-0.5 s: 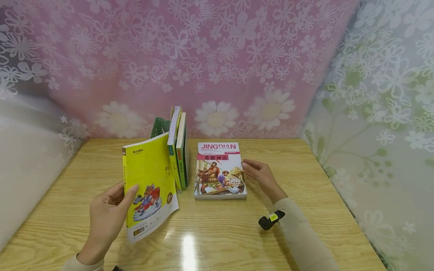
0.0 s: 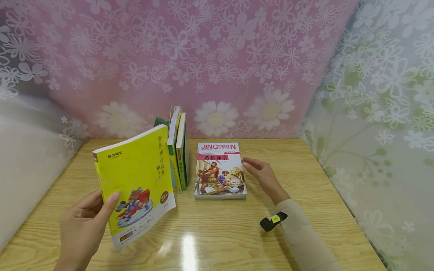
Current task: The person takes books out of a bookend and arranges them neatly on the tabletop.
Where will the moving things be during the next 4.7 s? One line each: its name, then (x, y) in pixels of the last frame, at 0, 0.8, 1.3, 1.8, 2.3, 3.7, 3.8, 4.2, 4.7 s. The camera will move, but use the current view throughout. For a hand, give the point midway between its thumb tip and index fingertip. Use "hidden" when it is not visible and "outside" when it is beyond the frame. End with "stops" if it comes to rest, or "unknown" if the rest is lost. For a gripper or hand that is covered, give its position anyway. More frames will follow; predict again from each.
yellow mythology book with red-caped warrior: (136, 185) (163, 182) (195, 184) (207, 181) (213, 182) (228, 168) (227, 166) (223, 162) (221, 162)
left hand: (122, 190) (136, 183) (174, 174) (189, 168) (198, 169) (168, 165) stops
right hand: (248, 161) (244, 160) (241, 168) (235, 180) (235, 179) (249, 164) (248, 163) (245, 160) (241, 159)

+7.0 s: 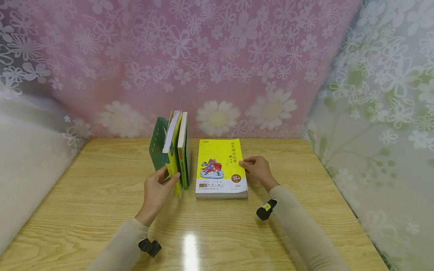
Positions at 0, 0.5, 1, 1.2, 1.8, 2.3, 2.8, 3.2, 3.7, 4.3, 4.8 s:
yellow book with cartoon horse: (173, 153) (168, 160) (162, 169) (158, 173) (151, 190) (146, 194) (155, 197) (163, 199) (183, 197) (200, 186) (209, 184)
left hand: (181, 168) (174, 179) (162, 186) (158, 186) (141, 187) (133, 189) (138, 190) (143, 191) (165, 186) (184, 174) (193, 171)
right hand: (245, 162) (249, 158) (250, 157) (250, 158) (249, 159) (250, 159) (245, 165) (242, 167) (239, 173) (236, 177) (236, 181)

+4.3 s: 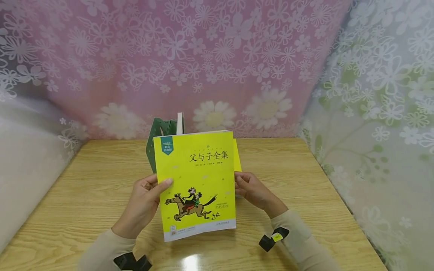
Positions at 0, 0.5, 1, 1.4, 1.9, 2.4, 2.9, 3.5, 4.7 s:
yellow book with cartoon horse: (197, 185) (205, 183) (211, 184) (215, 182) (222, 174) (225, 159) (220, 155) (219, 158) (218, 162)
left hand: (181, 174) (189, 171) (197, 171) (200, 170) (192, 169) (176, 166) (177, 163) (183, 161) (187, 159)
right hand: (233, 176) (232, 180) (236, 179) (239, 178) (246, 172) (250, 157) (243, 153) (241, 155) (240, 159)

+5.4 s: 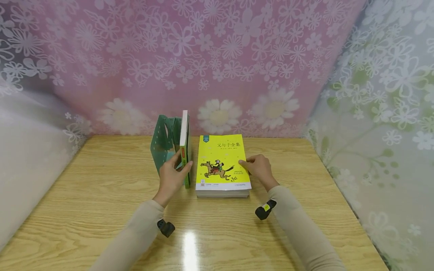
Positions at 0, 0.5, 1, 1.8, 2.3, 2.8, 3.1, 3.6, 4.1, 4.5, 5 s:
green illustrated storybook: (185, 148) (182, 151) (176, 159) (168, 169) (165, 169) (162, 171) (164, 174) (190, 192) (212, 192) (214, 185) (215, 182)
left hand: (191, 155) (190, 158) (182, 160) (164, 159) (157, 159) (152, 160) (150, 161) (176, 166) (193, 164) (197, 164) (200, 162)
right hand: (246, 162) (246, 162) (250, 159) (255, 157) (254, 159) (249, 159) (247, 161) (244, 165) (246, 170) (246, 175) (243, 178)

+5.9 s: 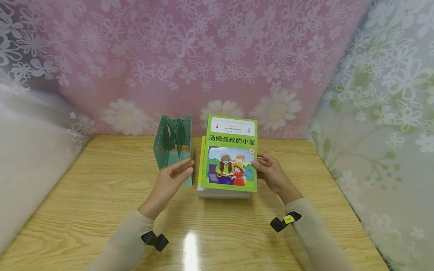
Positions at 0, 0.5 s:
left hand: (197, 163) (185, 169)

